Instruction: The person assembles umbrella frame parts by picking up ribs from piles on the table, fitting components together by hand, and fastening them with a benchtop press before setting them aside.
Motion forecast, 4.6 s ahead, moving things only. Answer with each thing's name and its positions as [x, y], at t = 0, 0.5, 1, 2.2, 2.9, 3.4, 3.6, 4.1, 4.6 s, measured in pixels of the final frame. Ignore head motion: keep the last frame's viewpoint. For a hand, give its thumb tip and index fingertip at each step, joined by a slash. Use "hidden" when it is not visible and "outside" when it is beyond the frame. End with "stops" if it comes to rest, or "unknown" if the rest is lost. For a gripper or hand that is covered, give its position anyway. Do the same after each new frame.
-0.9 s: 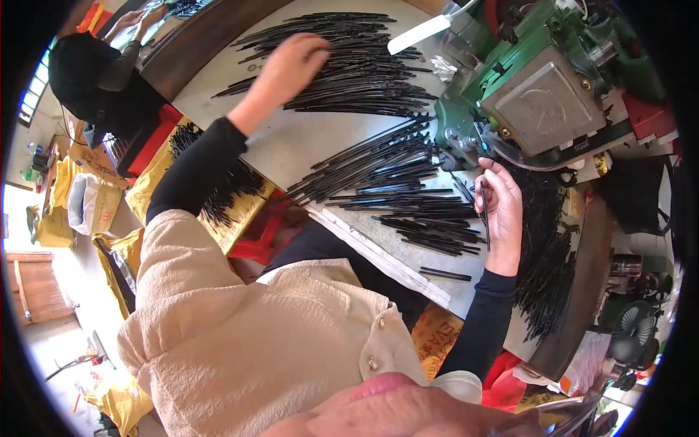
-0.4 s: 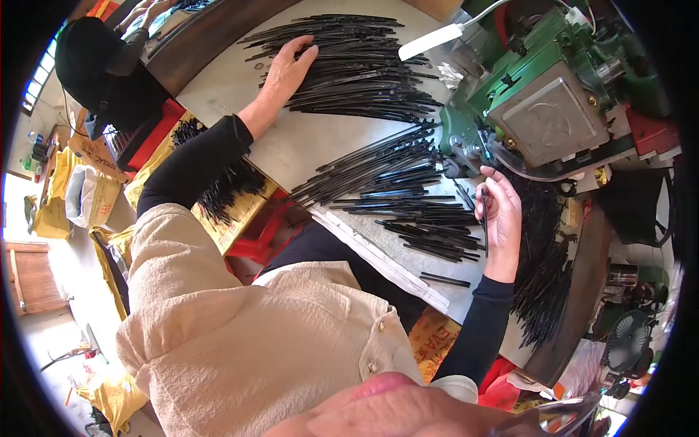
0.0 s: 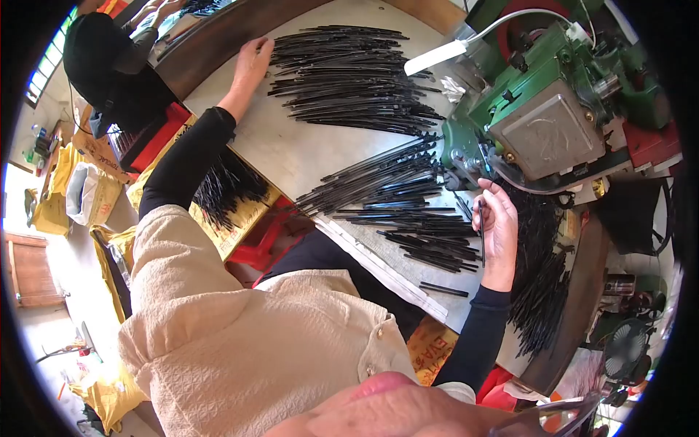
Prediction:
short black umbrella rib: [482, 234] [482, 232] [482, 233] [481, 241] [472, 240] stops
left hand: [271, 41]/[268, 38] [284, 32]/[274, 30] [336, 41]/[333, 35] [399, 115]/[399, 109] [442, 134]/[439, 137] [469, 160]/[476, 158] [472, 161]/[478, 158] stops
right hand: [488, 191]/[481, 183] [489, 190]/[480, 182] [487, 193]/[480, 185] [488, 199]/[479, 191] [477, 197]/[467, 190] unknown

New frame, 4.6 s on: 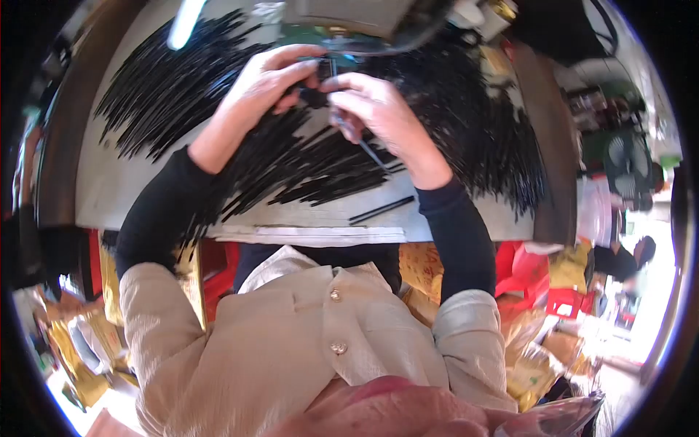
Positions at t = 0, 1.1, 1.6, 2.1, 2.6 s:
short black umbrella rib: [366, 149] [356, 137] [357, 136] [357, 136] [348, 132]
long black umbrella rib: [240, 158] [252, 125] [244, 126] [249, 127] [254, 130]
left hand: [312, 65]/[322, 54] [304, 61]/[311, 67] [301, 62]/[308, 68] [307, 62]/[314, 69] [303, 61]/[309, 59]
right hand: [336, 97]/[325, 94] [341, 103]/[326, 101] [346, 103]/[332, 104] [346, 104]/[333, 103] [333, 115]/[322, 116]

